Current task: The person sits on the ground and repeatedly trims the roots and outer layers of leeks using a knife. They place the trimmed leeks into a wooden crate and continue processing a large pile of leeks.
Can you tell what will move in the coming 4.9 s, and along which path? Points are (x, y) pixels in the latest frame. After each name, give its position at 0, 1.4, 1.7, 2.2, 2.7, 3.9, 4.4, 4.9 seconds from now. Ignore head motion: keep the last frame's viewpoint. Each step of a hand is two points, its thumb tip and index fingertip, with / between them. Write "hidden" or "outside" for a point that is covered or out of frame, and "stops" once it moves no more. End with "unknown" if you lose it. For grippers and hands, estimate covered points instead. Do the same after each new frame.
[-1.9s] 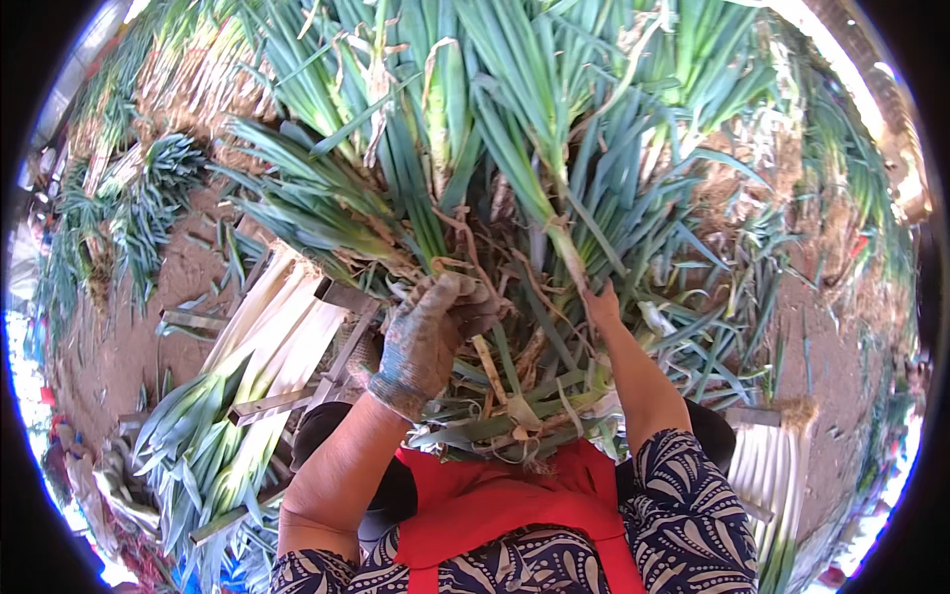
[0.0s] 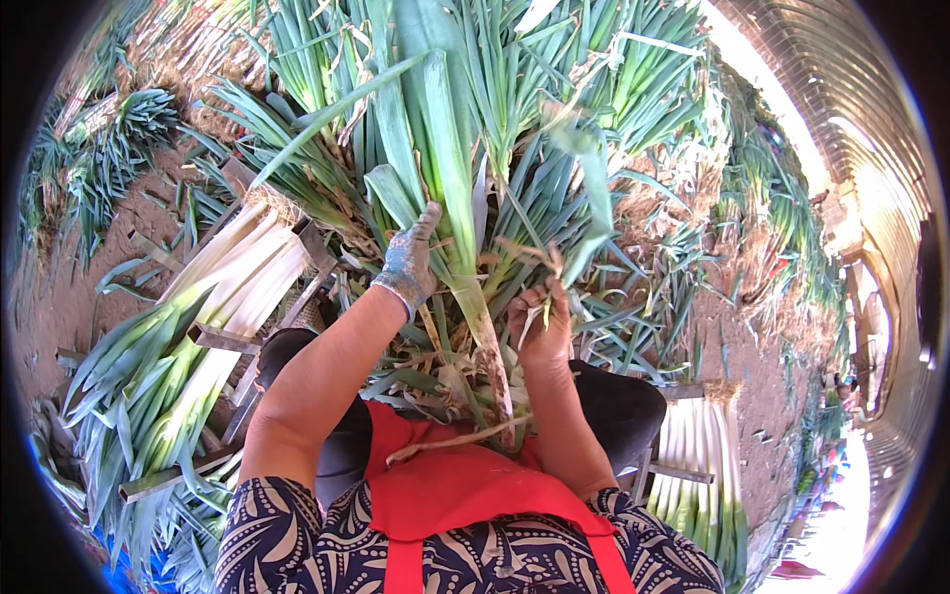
thick leek: (459, 252) (470, 234) (458, 245) (332, 218) (284, 217) (398, 202) (384, 203) (337, 191)
left hand: (437, 204)/(450, 212) (475, 235)/(482, 242) (473, 242)/(478, 251) (336, 172)/(333, 177) (287, 174)/(277, 176) (405, 185)/(384, 159) (385, 169)/(363, 150) (321, 154)/(317, 155)
right hand: (554, 280)/(547, 275) (492, 266)/(497, 256) (510, 331)/(513, 309) (521, 441)/(519, 448) (599, 521)/(602, 518) (428, 290)/(443, 275) (434, 326)/(443, 322) (510, 358)/(518, 341)

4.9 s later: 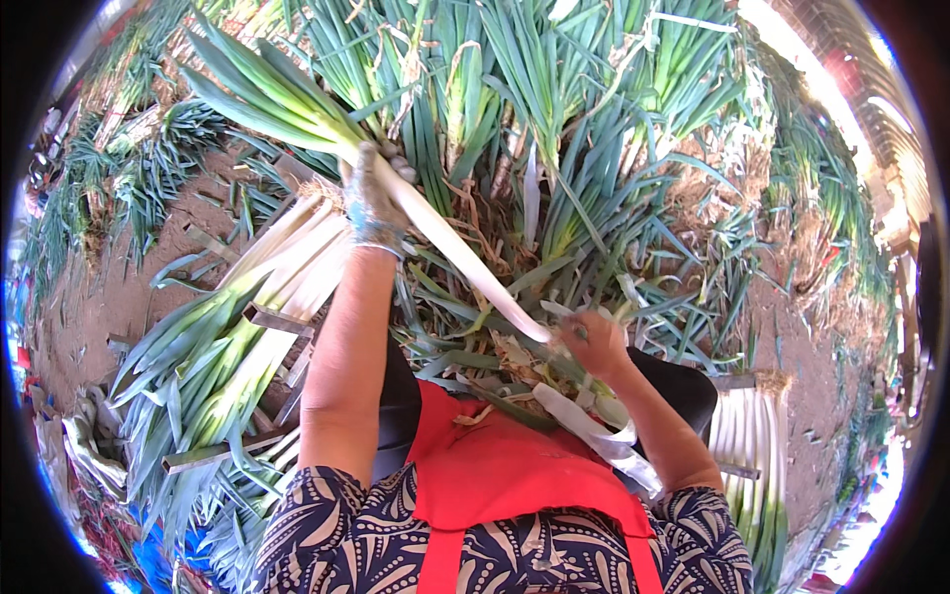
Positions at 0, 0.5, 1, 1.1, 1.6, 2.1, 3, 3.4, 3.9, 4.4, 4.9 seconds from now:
thick leek: (389, 178) (415, 200) (643, 174) (745, 215) (858, 439) (465, 197) (218, 281) (213, 273) (230, 270) stops
left hand: (370, 143)/(367, 145) (410, 164)/(417, 171) (478, 201)/(483, 194) (482, 202)/(485, 195) (506, 233)/(507, 222) (431, 185)/(478, 156) (202, 283)/(216, 285) (211, 280)/(198, 269) (224, 336)/(199, 292) (218, 318)/(207, 300) (224, 323)/(210, 306)
right hand: (561, 339)/(570, 322) (480, 331)/(491, 308) (618, 273)/(611, 275) (704, 305)/(698, 296) (833, 446)/(825, 434) (525, 316)/(535, 275) (497, 305)/(493, 283) (491, 335)/(486, 318) (475, 354)/(475, 342) (468, 354)/(466, 340) (305, 276)/(303, 240)

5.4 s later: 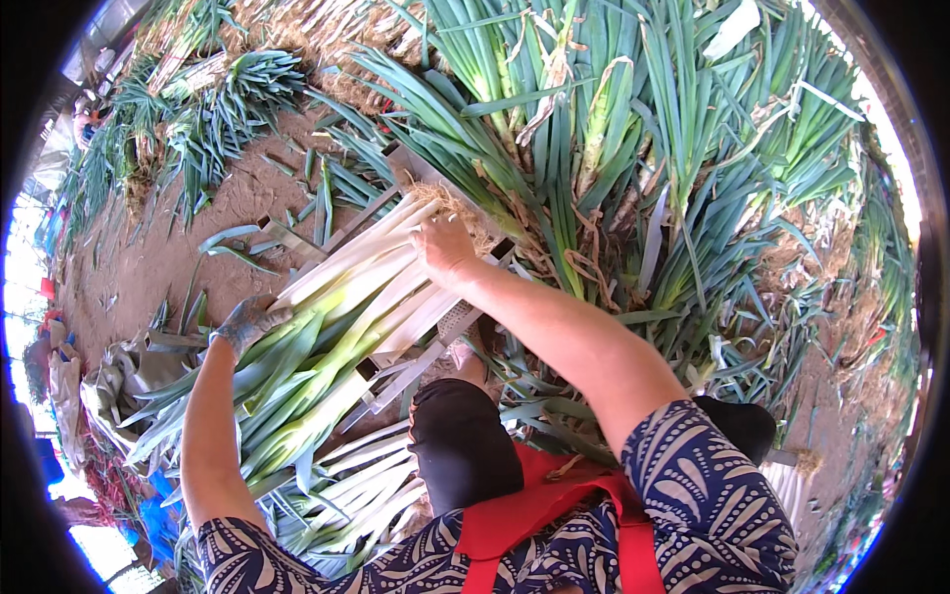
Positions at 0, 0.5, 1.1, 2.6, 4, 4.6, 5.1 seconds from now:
slender leek: (567, 267) (567, 267) (567, 267) (584, 273) (604, 276) (591, 278) (463, 211)
left hand: (290, 317)/(286, 311) (294, 319)/(289, 312) (302, 313)/(292, 301) (624, 260)/(616, 260) (677, 285)/(674, 279) (665, 276)/(667, 260) (482, 145)/(491, 138)
right hand: (420, 242)/(419, 242) (406, 252)/(405, 237) (401, 261)/(403, 234) (624, 416)/(638, 390) (630, 342)/(631, 319) (623, 378)/(630, 369) (656, 461)/(658, 453)

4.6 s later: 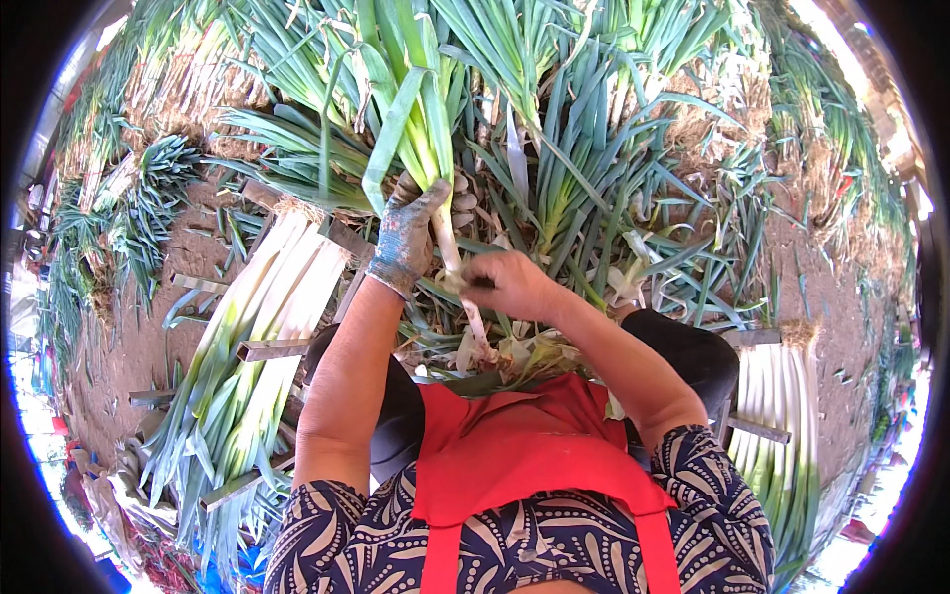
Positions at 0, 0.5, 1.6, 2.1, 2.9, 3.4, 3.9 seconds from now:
slender leek: (442, 220) (305, 212) (322, 240) (223, 428) hidden hidden hidden
left hand: (440, 184)/(445, 170) (242, 164)/(254, 154) (237, 197)/(283, 188) (171, 418)/(166, 405) outside (309, 288)/(282, 255) (451, 206)/(450, 189)
right hand: (466, 299)/(476, 288) (616, 381)/(617, 371) (454, 371)/(446, 351) (456, 398)/(451, 390) (571, 275)/(568, 254) (516, 317)/(518, 311) (530, 262)/(541, 269)

